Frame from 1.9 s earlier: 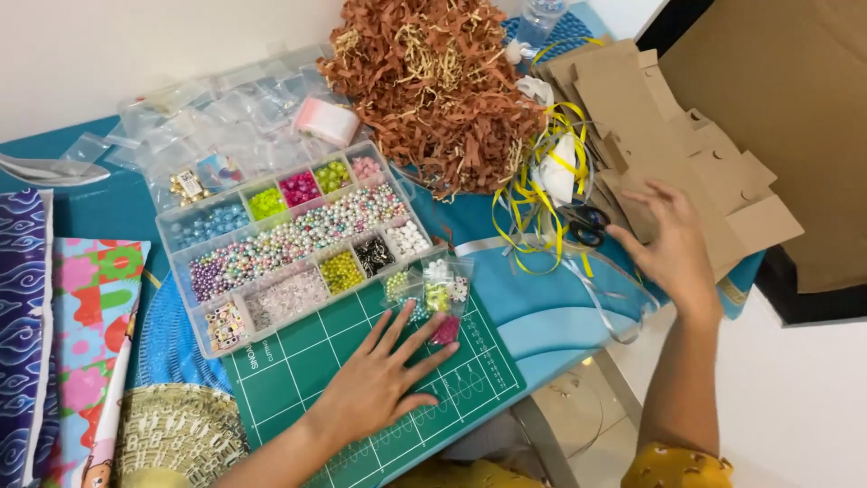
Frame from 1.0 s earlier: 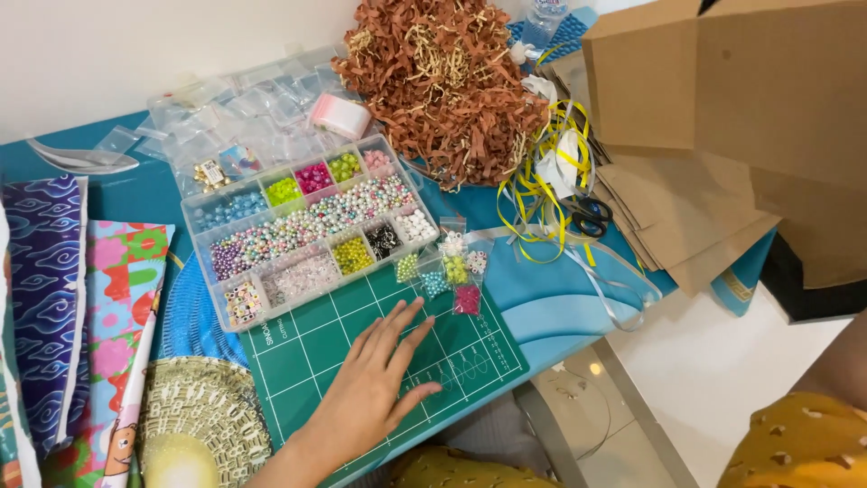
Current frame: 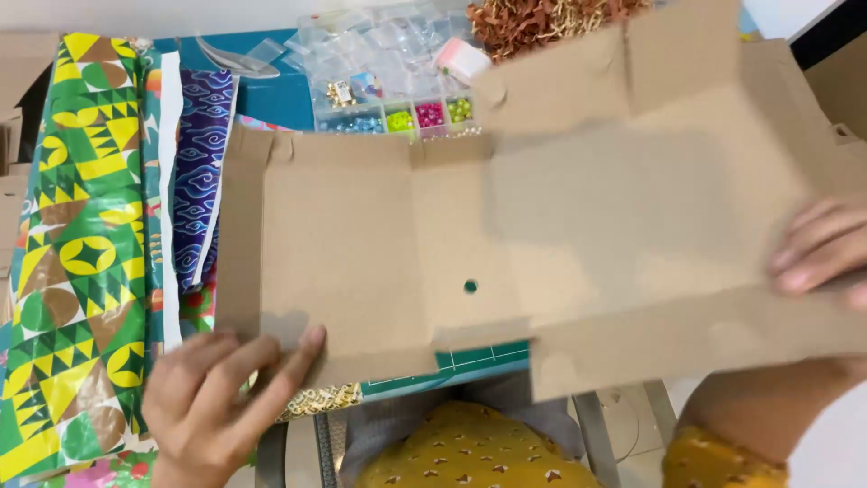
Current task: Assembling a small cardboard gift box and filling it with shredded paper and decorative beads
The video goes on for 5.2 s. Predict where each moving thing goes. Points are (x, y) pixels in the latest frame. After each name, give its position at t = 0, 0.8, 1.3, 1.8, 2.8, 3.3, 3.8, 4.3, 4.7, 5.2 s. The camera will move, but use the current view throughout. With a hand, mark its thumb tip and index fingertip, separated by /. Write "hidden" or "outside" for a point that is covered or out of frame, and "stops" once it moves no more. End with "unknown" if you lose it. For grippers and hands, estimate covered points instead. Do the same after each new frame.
brown cardboard folding gift box: (522, 230) (425, 300) (425, 305) (421, 309) (418, 314) (412, 329) (419, 307) (420, 309) (422, 314) (423, 316)
left hand: (311, 326)/(315, 323) (454, 432)/(477, 358) (465, 341)/(453, 346) (509, 367)/(529, 330) (505, 371)/(536, 349) (499, 401)/(535, 385) (496, 361)/(525, 340) (524, 365)/(517, 299) stops

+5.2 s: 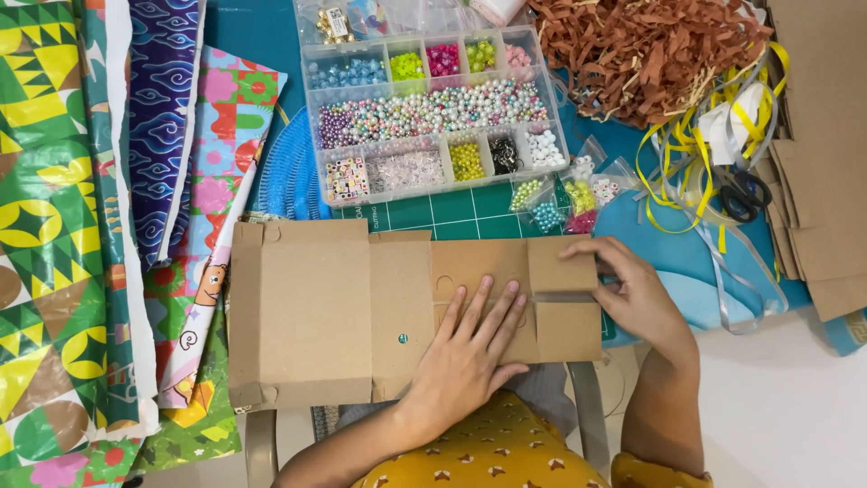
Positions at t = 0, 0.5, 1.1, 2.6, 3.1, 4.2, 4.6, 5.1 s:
brown cardboard folding gift box: (423, 312) (435, 310) (429, 306) (414, 306) (416, 308) (451, 318) (456, 321) (450, 310)
left hand: (530, 369)/(526, 296) (544, 370)/(543, 299) (530, 355)/(538, 332) (315, 369)/(251, 350) (319, 404)/(299, 395) (519, 439)/(487, 320) (484, 372)/(449, 282) (488, 354)/(447, 267)
right hand: (579, 272)/(567, 250) (578, 291)/(582, 261) (513, 312)/(499, 244) (456, 371)/(433, 266) (455, 368)/(434, 267) (488, 297)/(498, 247) (532, 298)/(524, 263) (518, 316)/(482, 284)

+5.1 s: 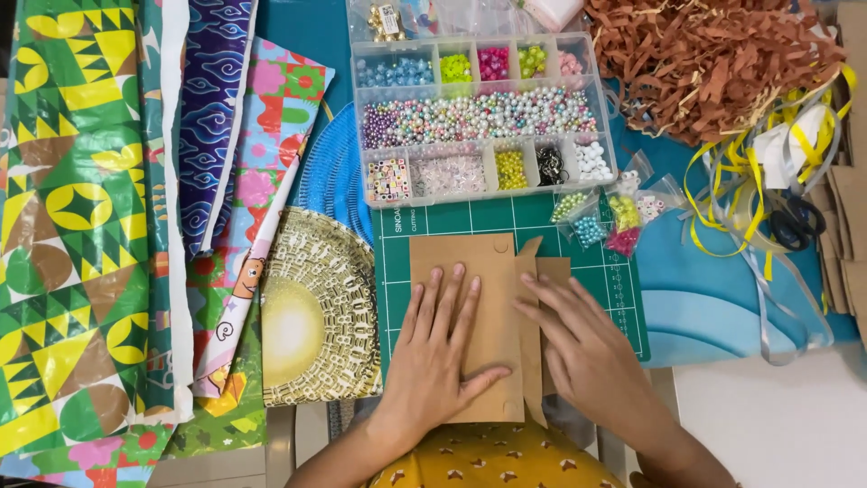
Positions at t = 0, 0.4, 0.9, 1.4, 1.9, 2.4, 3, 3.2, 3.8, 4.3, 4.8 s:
brown cardboard folding gift box: (481, 323) (483, 324) (484, 325) (491, 326) (479, 325) (482, 327) (428, 316) (426, 316) (457, 322) (460, 319) (458, 302)
left hand: (516, 370)/(481, 279) (534, 378)/(511, 284) (542, 376)/(522, 283) (539, 381)/(531, 283) (492, 389)/(424, 287) (512, 421)/(504, 321) (324, 441)/(230, 427) (407, 437)/(406, 407) (499, 375)/(497, 308) (544, 458)/(528, 390) (554, 347)/(507, 271)
right hand: (550, 334)/(515, 299) (507, 352)/(542, 272) (507, 350)/(558, 265) (560, 358)/(551, 290) (504, 343)/(520, 273) (504, 323)/(515, 262) (522, 395)/(547, 309) (525, 376)/(549, 311) (644, 350)/(644, 325) (666, 310)/(666, 288) (674, 281)/(653, 268)

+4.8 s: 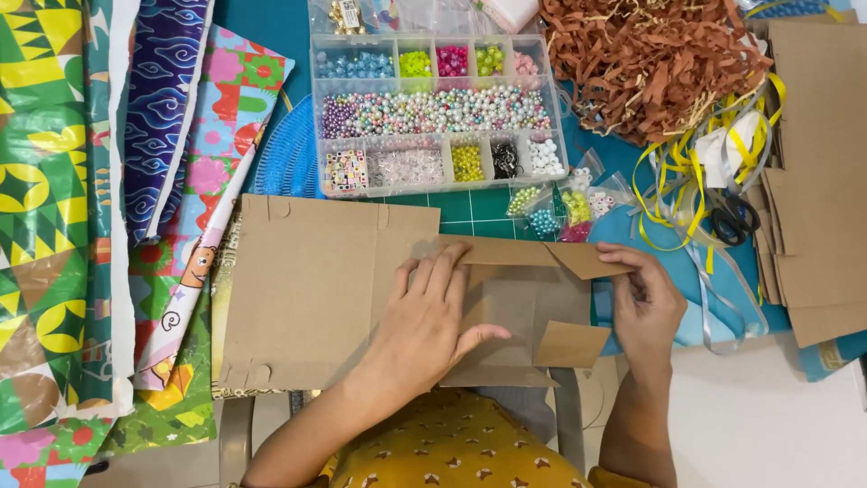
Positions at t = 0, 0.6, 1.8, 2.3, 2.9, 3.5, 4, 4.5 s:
left hand: (509, 332)/(466, 259) (492, 417)/(493, 344) (459, 418)/(454, 326) (388, 393)/(382, 370) (518, 372)/(526, 359) (498, 367)/(528, 353) (512, 374)/(541, 364) (503, 371)/(520, 363)
right hand: (625, 271)/(605, 258) (643, 344)/(614, 312) (531, 366)/(531, 351) (532, 363)/(533, 352) (548, 372)/(537, 372) (535, 382)/(532, 394) (538, 382)/(536, 389) (526, 372)/(540, 356)

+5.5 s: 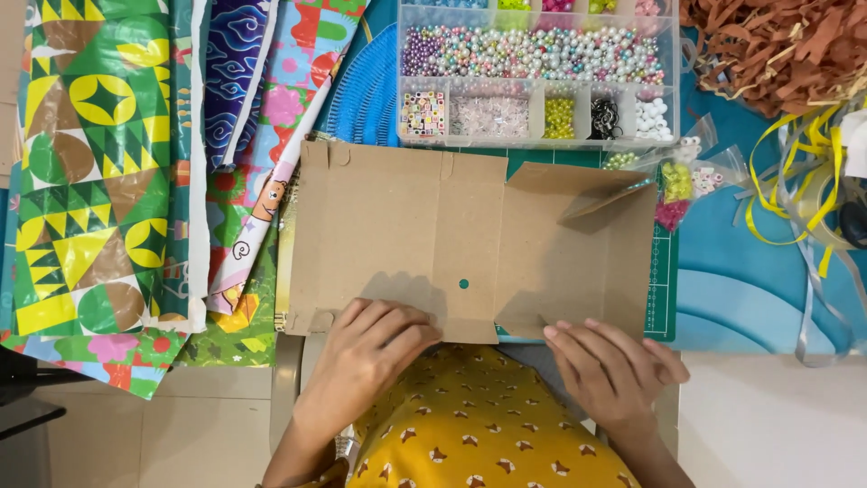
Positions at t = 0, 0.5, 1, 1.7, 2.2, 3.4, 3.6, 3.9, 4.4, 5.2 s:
brown cardboard folding gift box: (477, 247) (483, 247) (483, 242) (513, 252) stops
left hand: (430, 338)/(433, 333) (468, 338)/(488, 336) (444, 316)/(437, 317) (515, 347)/(531, 335) (530, 351)/(532, 332) (500, 355)/(531, 338) (501, 355)/(532, 344) (515, 350)/(522, 341) (533, 372)/(532, 332) (523, 341)/(521, 344)
right hand: (550, 332)/(555, 332) (546, 327)/(548, 324) (557, 345)/(553, 356) (523, 361)/(528, 364) (525, 359)/(528, 369) (528, 370)/(529, 383) (535, 370)/(533, 385) (525, 358)/(530, 374) (538, 355)/(546, 357) (545, 351)/(556, 351)

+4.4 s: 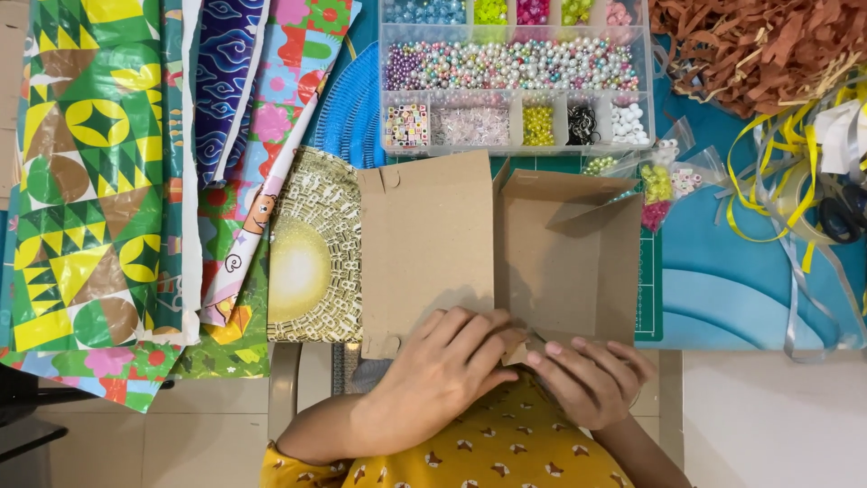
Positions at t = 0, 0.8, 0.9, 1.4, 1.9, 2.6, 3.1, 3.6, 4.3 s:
left hand: (518, 371)/(516, 331) (507, 341)/(506, 344) (506, 341)/(503, 348) (436, 402)/(407, 321) (354, 349)/(349, 332) (373, 358)/(372, 344) (391, 355)/(390, 343) (397, 363)/(395, 350) (403, 391)/(407, 350)
right hand: (526, 355)/(533, 356) (532, 351)/(543, 351) (536, 348)/(543, 349) (532, 357)/(540, 352) (397, 371)/(388, 345) (402, 384)/(405, 380) (410, 381)/(400, 365) (402, 382)/(408, 376) (408, 380)/(417, 373)

